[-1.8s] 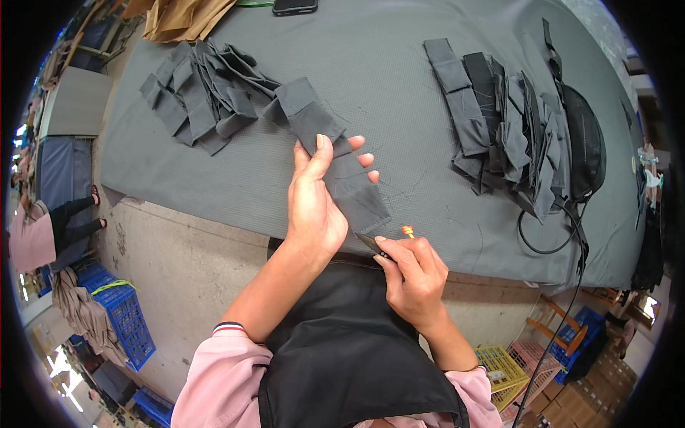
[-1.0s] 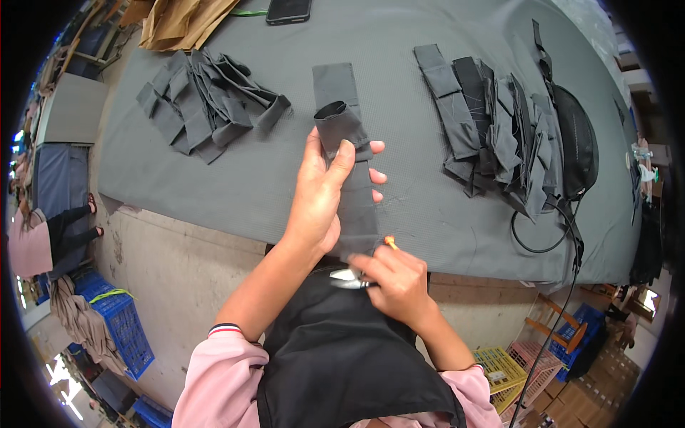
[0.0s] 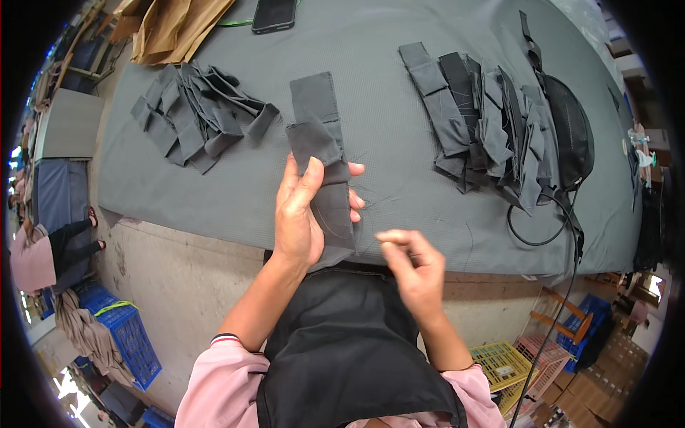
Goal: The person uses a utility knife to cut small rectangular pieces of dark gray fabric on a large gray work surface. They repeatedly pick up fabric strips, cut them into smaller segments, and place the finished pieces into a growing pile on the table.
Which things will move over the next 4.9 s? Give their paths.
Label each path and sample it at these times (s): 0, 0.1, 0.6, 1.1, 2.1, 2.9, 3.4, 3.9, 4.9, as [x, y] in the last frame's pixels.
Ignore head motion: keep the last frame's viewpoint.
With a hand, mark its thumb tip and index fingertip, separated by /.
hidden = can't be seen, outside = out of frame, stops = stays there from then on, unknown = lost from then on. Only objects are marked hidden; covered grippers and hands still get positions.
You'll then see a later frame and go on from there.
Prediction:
gray folded fabric strip: [330, 171] [334, 175] [341, 178] [342, 178] [356, 172] [365, 221] [377, 241] [349, 224] [351, 230]
black thread snips with orange cord: [407, 255] [385, 254] [382, 245] [375, 249] [368, 253] [403, 226] [388, 184] [403, 241] [404, 244]
left hand: [311, 154]/[326, 149] [316, 156]/[333, 153] [323, 158]/[340, 156] [329, 158]/[337, 150] [349, 174]/[348, 154] [357, 244]/[344, 172] [386, 267]/[355, 252] [361, 239]/[348, 224] [359, 251]/[349, 230]
right hand: [379, 249]/[382, 238] [372, 251]/[384, 230] [379, 251]/[383, 233] [377, 255]/[381, 235] [368, 256]/[377, 250] [385, 215]/[386, 197] [372, 185]/[366, 188] [392, 245]/[404, 224] [390, 245]/[396, 228]

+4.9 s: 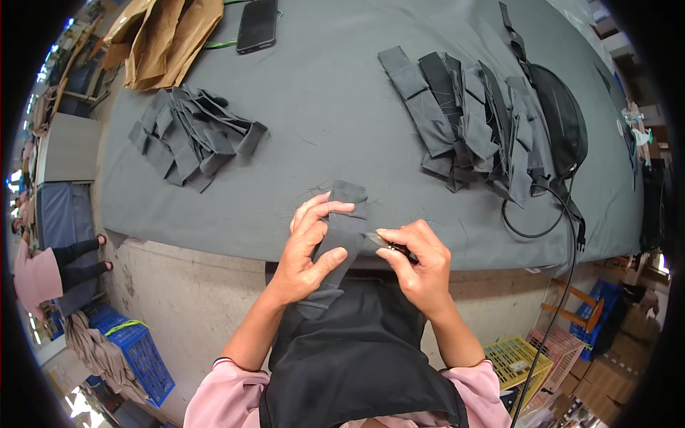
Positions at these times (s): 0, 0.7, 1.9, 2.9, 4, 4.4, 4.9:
gray folded fabric strip: [340, 238] [341, 244] [342, 269] [335, 218] [340, 205] [338, 205] [348, 220]
black thread snips with orange cord: [393, 247] [378, 243] [368, 234] [382, 214] [367, 227] [369, 226] [373, 234]
left hand: [349, 257]/[340, 237] [356, 260]/[343, 245] [360, 252]/[337, 251] [347, 235]/[335, 232] [351, 228]/[351, 224] [354, 232]/[350, 223] [341, 217]/[348, 235]
right hand: [380, 249]/[384, 232] [369, 247]/[378, 235] [364, 229]/[357, 214] [354, 227]/[357, 224] [364, 232]/[369, 213] [367, 230]/[371, 213] [360, 229]/[362, 217]

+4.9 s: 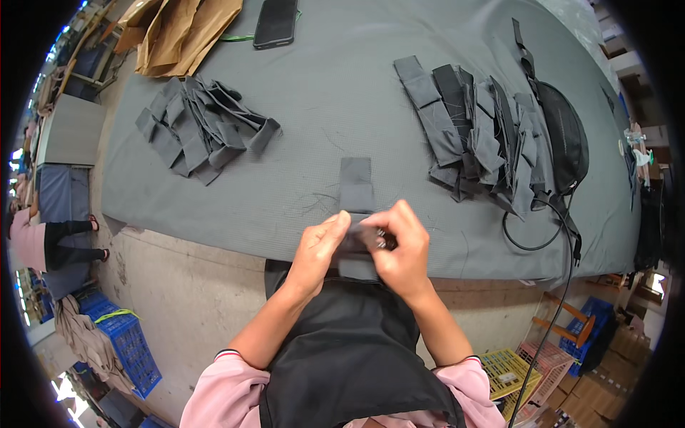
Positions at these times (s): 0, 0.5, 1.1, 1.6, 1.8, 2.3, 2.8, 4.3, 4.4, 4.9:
gray folded fabric strip: [356, 223] [353, 228] [359, 228] [359, 228] [362, 227] [361, 226] [363, 208] [187, 122] stops
gray fabric strip with black backing: hidden hidden hidden hidden hidden hidden hidden [438, 112] [425, 121] [391, 183]
black thread snips with orange cord: [380, 238] [402, 250] [389, 252] [382, 250] [379, 257] [401, 258] [415, 246] [467, 152] [467, 169] [421, 188]
left hand: [349, 219]/[354, 237] [351, 210]/[343, 229] [355, 213]/[332, 237] [353, 210]/[332, 234] [356, 211]/[335, 235] [353, 207]/[361, 210] [330, 205]/[343, 215] [452, 121]/[414, 95] [440, 137]/[411, 105] [387, 211]/[375, 165]
right hand: [367, 232]/[371, 220] [387, 251]/[399, 236] [386, 255]/[391, 243] [384, 257]/[388, 245] [375, 259]/[385, 249] [387, 256]/[400, 247] [394, 236]/[401, 220] [457, 146]/[455, 135] [451, 163]/[447, 150] [390, 197]/[407, 175]

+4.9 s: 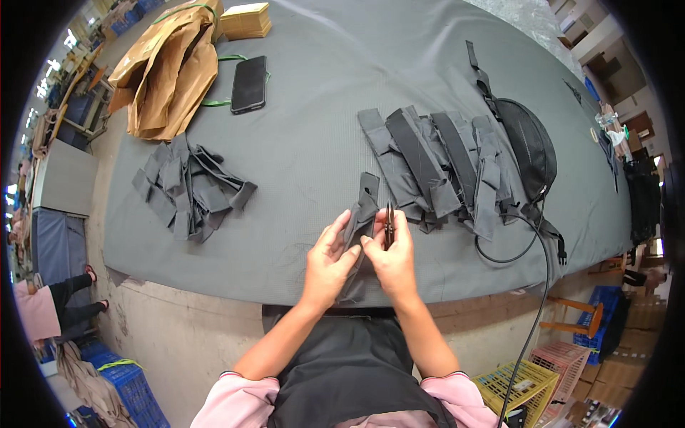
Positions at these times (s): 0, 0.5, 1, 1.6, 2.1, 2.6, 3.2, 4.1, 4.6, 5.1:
gray fabric strip with black backing: [362, 227] [350, 265] [339, 280] [338, 286] [341, 295] [340, 296] [341, 295] [328, 308] [329, 315] [329, 315]
black thread snips with orange cord: [390, 227] [387, 236] [368, 264] [357, 268] [362, 278] [366, 282] [367, 276] [360, 296] [350, 305] [349, 309]
left hand: [361, 251]/[347, 213] [334, 242]/[345, 251] [328, 231]/[339, 254] [330, 237]/[338, 260] [338, 245]/[344, 271] [338, 245]/[345, 271] [338, 246]/[345, 274] [339, 260]/[342, 288] [348, 270]/[354, 291] [348, 270]/[349, 298]
right hand: [362, 239]/[375, 217] [372, 253]/[361, 238] [366, 270]/[366, 246] [369, 276]/[356, 257] [365, 275]/[359, 265] [363, 290]/[364, 268] [371, 284]/[369, 267] [370, 302]/[362, 287] [365, 302]/[359, 298] [368, 305]/[364, 302]

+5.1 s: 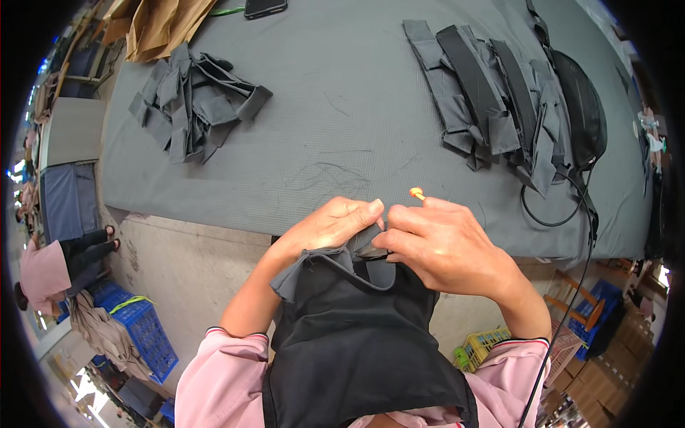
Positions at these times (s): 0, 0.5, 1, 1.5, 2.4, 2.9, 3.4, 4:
gray fabric strip with black backing: [351, 257] [350, 253] [350, 254] [351, 255] [354, 255] [389, 203] [366, 193] [358, 178]
black thread snips with orange cord: [379, 253] [374, 253] [374, 249] [368, 254] [377, 250] [403, 257] [428, 223] [387, 219]
left hand: [381, 201]/[377, 237] [375, 200]/[376, 234] [374, 201]/[373, 236] [377, 199]/[367, 237] [380, 207]/[380, 237] [383, 212]/[382, 180] [377, 235]/[356, 182] [376, 218]/[344, 171]
right hand: [402, 250]/[399, 246] [397, 253]/[397, 249] [393, 247]/[385, 243] [397, 253]/[382, 247] [390, 253]/[386, 241] [395, 256]/[392, 221] [410, 223]/[406, 202] [402, 228]/[399, 212]

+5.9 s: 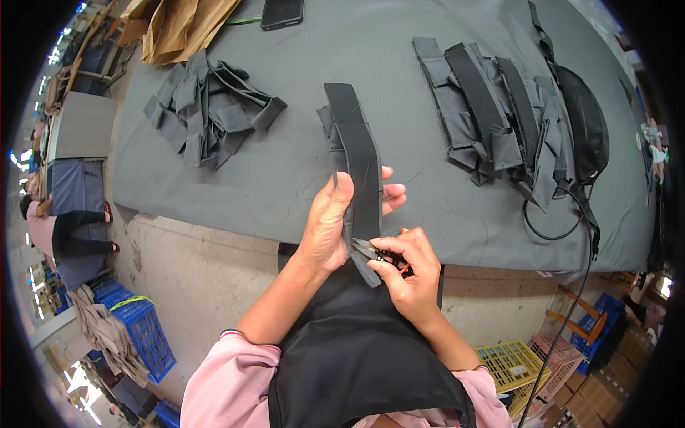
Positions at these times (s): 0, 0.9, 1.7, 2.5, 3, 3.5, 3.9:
gray fabric strip with black backing: [362, 182] [356, 188] [360, 172] [359, 180] [358, 183] [355, 197] [375, 202]
black thread snips with orange cord: [381, 255] [394, 258] [380, 224] [400, 225] [400, 231] [404, 242] [387, 246]
left hand: [335, 167]/[377, 166] [331, 171]/[369, 174] [337, 182]/[372, 169] [337, 183]/[362, 177] [339, 184]/[362, 178] [334, 193]/[358, 183] [361, 216]/[399, 201]
right hand: [371, 260]/[377, 242] [384, 260]/[393, 242] [375, 230]/[383, 212] [396, 229]/[403, 213] [389, 236]/[395, 217] [396, 241]/[402, 225] [382, 249]/[388, 233]

